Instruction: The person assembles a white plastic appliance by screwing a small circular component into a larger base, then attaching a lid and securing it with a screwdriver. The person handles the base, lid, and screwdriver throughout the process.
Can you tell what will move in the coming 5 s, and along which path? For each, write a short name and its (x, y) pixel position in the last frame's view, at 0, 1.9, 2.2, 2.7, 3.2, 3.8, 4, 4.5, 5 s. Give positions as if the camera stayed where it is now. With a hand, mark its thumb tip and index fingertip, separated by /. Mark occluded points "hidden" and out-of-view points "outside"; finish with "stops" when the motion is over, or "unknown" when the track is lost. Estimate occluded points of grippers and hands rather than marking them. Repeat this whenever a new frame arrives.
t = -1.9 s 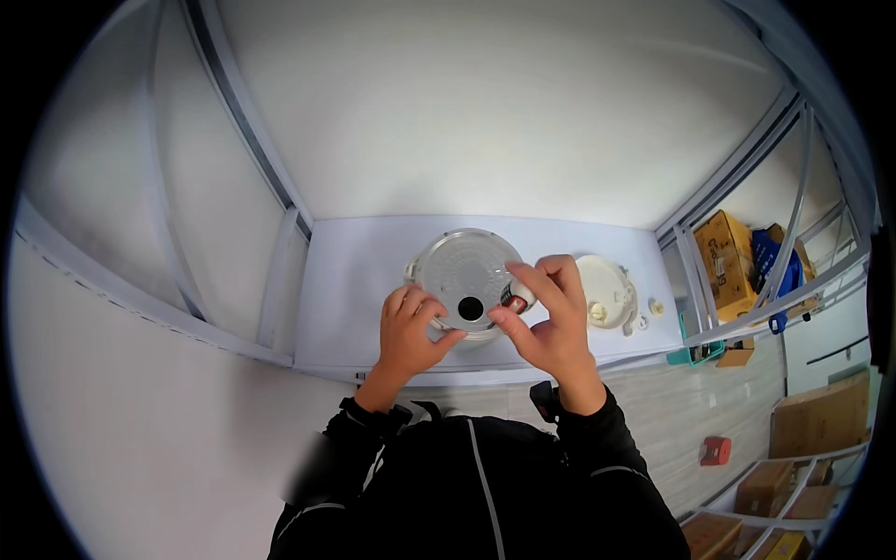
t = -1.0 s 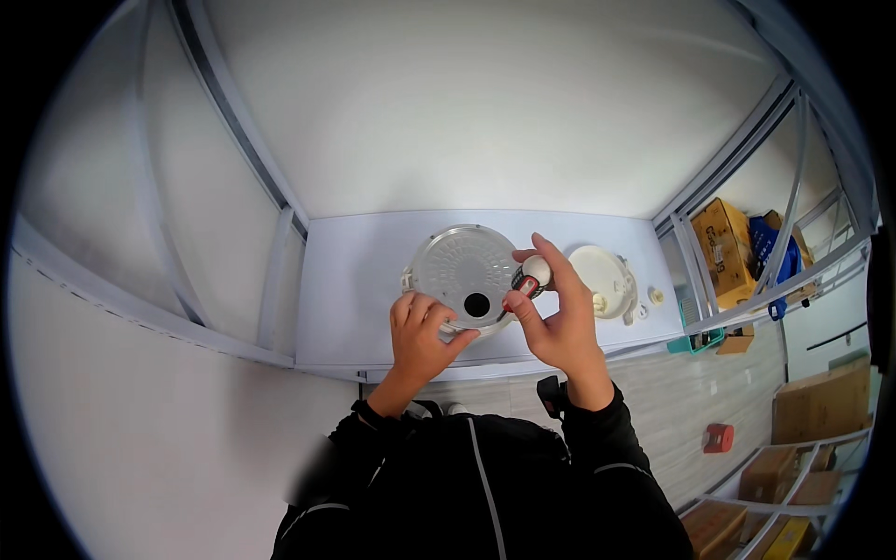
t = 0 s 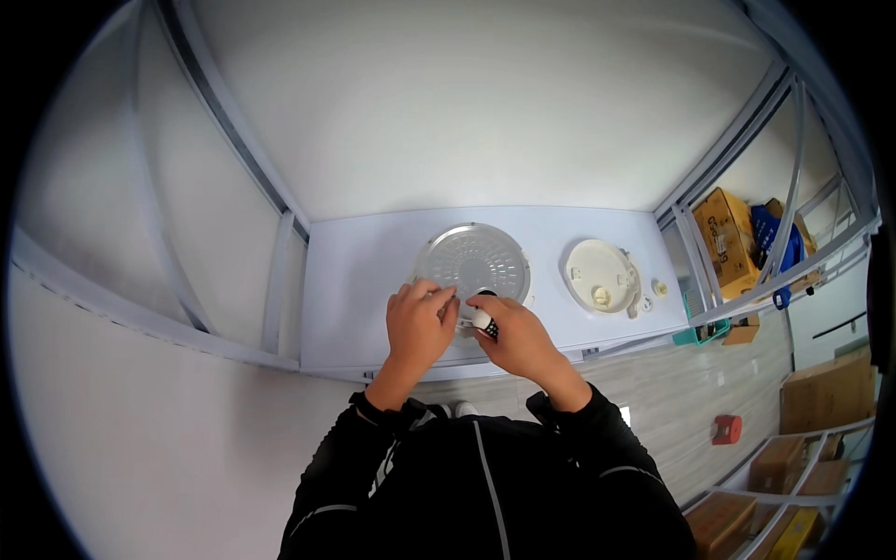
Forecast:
screwdriver with white-capped patterned handle: (484, 323) (496, 309) (496, 308) (496, 309) (523, 301) (535, 286) (527, 283) (518, 283) (508, 283)
left hand: (453, 303)/(452, 291) (467, 321)/(474, 312) (469, 323)/(477, 313) (470, 325)/(474, 312) stops
right hand: (479, 334)/(471, 301) (487, 320)/(487, 300) (486, 320)/(487, 301) (488, 321)/(487, 301) (500, 308)/(512, 277) (503, 293)/(527, 264) (492, 291)/(516, 262) unknown

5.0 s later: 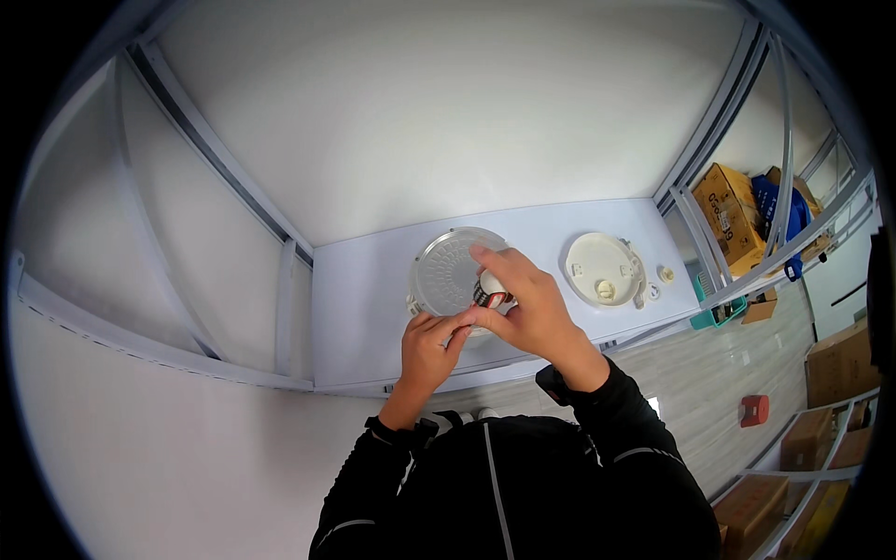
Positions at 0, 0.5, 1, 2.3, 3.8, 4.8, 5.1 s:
screwdriver with white-capped patterned handle: (491, 288) (485, 291) (481, 289) (468, 297) (482, 296) (478, 298) (474, 297)
right hand: (470, 306)/(474, 246) (470, 313)/(466, 256) (476, 299)/(464, 250) (456, 317)/(447, 272) (463, 317)/(460, 269) stops

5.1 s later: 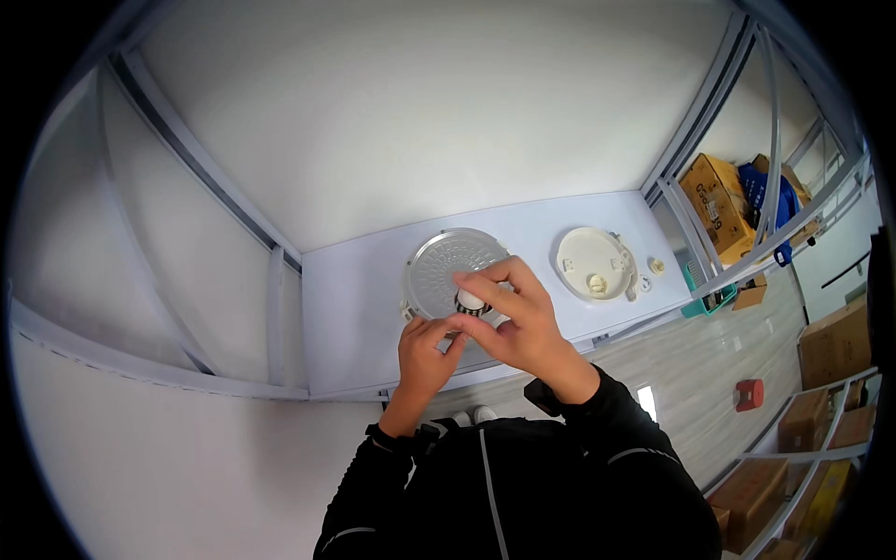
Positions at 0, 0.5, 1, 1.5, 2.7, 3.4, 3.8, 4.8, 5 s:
screwdriver with white-capped patterned handle: (472, 300) (473, 295) (473, 294) (475, 301) (488, 293) (612, 326) (694, 330) (665, 296) (642, 290)
left hand: (463, 333)/(461, 320) (465, 333)/(462, 320) (465, 333)/(463, 319) (463, 333)/(460, 313) (466, 333)/(462, 318) (486, 331)/(489, 317) (582, 326)/(585, 314) (589, 319)/(587, 310) (592, 313)/(587, 307)
right hand: (461, 316)/(458, 269) (461, 313)/(460, 264) (464, 310)/(463, 265) (462, 322)/(462, 269) (453, 308)/(486, 270) (592, 321)/(604, 309) (674, 320)/(687, 316) (654, 299)/(656, 290) (632, 292)/(636, 286)

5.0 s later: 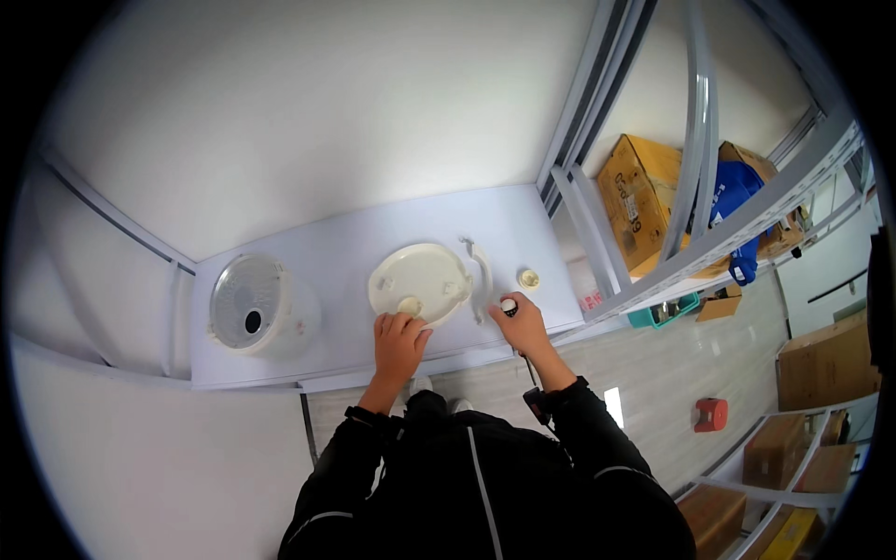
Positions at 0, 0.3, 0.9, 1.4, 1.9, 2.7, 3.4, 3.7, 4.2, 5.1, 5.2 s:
screwdriver with white-capped patterned handle: (508, 307) (491, 302) (488, 292) (490, 278) (497, 292) (490, 289) (468, 315) (456, 336) (487, 315) (471, 330) (468, 332)
round white plastic lid: (419, 284) (395, 282) (393, 294) (393, 317) (441, 328) (450, 340) (447, 331) (444, 307) (405, 292) (398, 294) (399, 297)
curved white plastic handle: (484, 276) (482, 270) (478, 271) (474, 255) (454, 296) (454, 304) (406, 300) (407, 287) (475, 261) (443, 278) (436, 280)
left hand: (429, 333)/(422, 325) (399, 312)/(381, 304) (370, 306)/(353, 304) (366, 314)/(351, 306) (413, 312)/(395, 288) (430, 329)/(427, 314) (435, 329)/(425, 313) (438, 323)/(429, 315) (385, 298)/(379, 286) (385, 314)/(379, 297) (387, 316)/(382, 299)
right hand: (490, 309)/(504, 302) (473, 305)/(490, 293) (475, 298)/(488, 284) (476, 282)/(478, 264) (485, 288)/(483, 276) (471, 288)/(468, 273) (449, 317)/(449, 291) (436, 347)/(433, 309) (458, 324)/(465, 292) (444, 339)/(451, 307) (444, 340)/(449, 308)

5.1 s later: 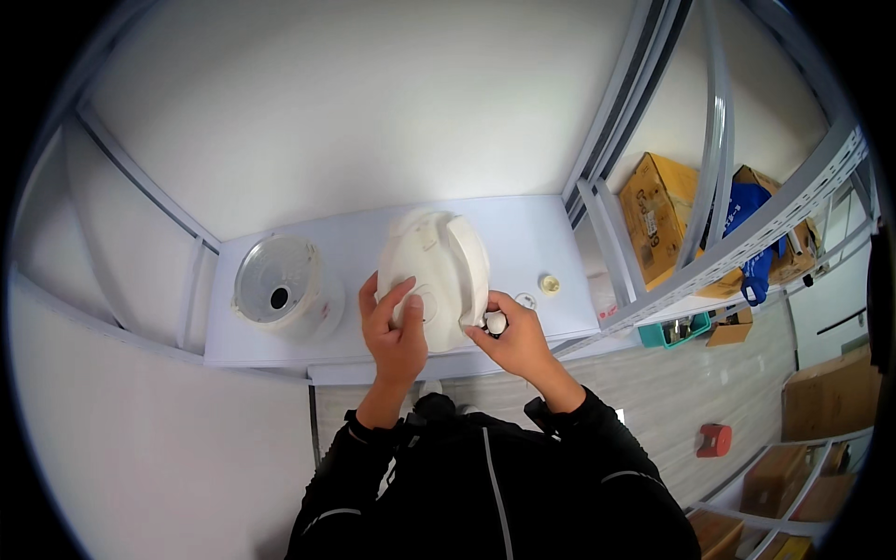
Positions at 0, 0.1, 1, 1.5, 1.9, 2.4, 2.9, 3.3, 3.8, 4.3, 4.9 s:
screwdriver with white-capped patterned handle: (494, 323) (492, 325) (493, 325) (521, 301) (506, 312) (511, 318) (515, 316) (523, 314) (509, 316) (516, 322) (523, 327)
round white plastic lid: (430, 280) (431, 282) (440, 292) (459, 320) (459, 323) (463, 308) (468, 305) (443, 306) (453, 288) (431, 295) (446, 309)
curved white plastic handle: (473, 269) (467, 270) (464, 282) (473, 324) (461, 329) (463, 335) (469, 336) (446, 308) (442, 293) hidden hidden
left hand: (415, 298)/(411, 282) (416, 301)/(414, 284) (424, 320)/(424, 311) (430, 335)/(429, 318) (451, 338)/(422, 290) (457, 325)/(429, 301) (461, 315)/(434, 300) (387, 281)/(394, 291) (389, 291)/(394, 293) (424, 305)/(419, 288) (399, 308)/(428, 298)
right hand: (468, 330)/(477, 300) (468, 331)/(475, 300) (465, 335)/(472, 308) (485, 308)/(509, 276) (470, 320)/(503, 287) (472, 330)/(500, 291) (479, 322)/(508, 284) (495, 315)/(503, 302) (483, 320)/(489, 306) (456, 346)/(452, 333) (501, 330)/(516, 320)

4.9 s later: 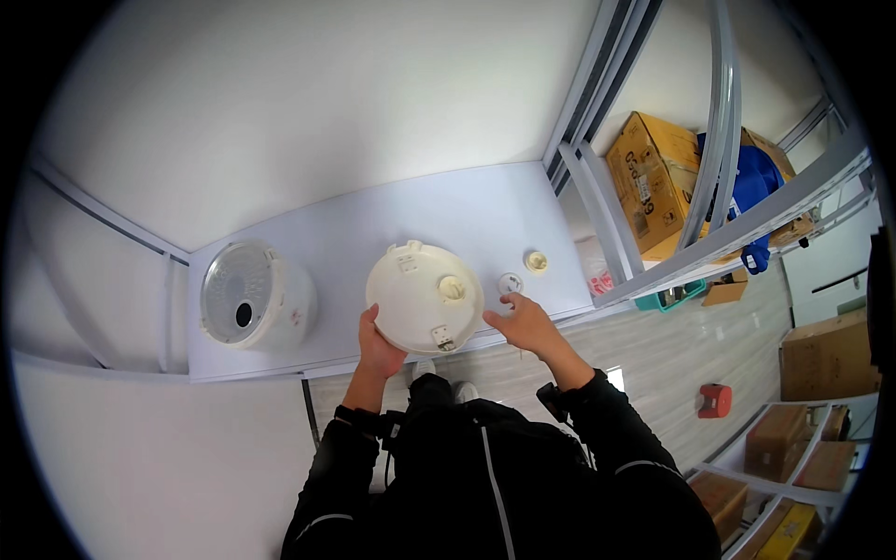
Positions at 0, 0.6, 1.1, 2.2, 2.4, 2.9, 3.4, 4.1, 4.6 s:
screwdriver with white-capped patterned handle: (510, 309) (494, 312) (537, 296) (528, 290) (530, 289) (531, 293) (470, 312) stops
left hand: (374, 304)/(404, 287) (384, 293)/(397, 289) (397, 307)/(371, 294) (407, 320)/(378, 298) (408, 320)/(379, 297) (407, 318)/(377, 296) (410, 319)/(373, 295) stops
right hand: (485, 316)/(502, 301) (477, 319)/(485, 311) (521, 294)/(527, 288) (520, 288)/(523, 284) (522, 289)/(525, 287) (518, 292)/(523, 292) (458, 314)/(455, 307) (454, 323)/(454, 319) (454, 321)/(453, 319)

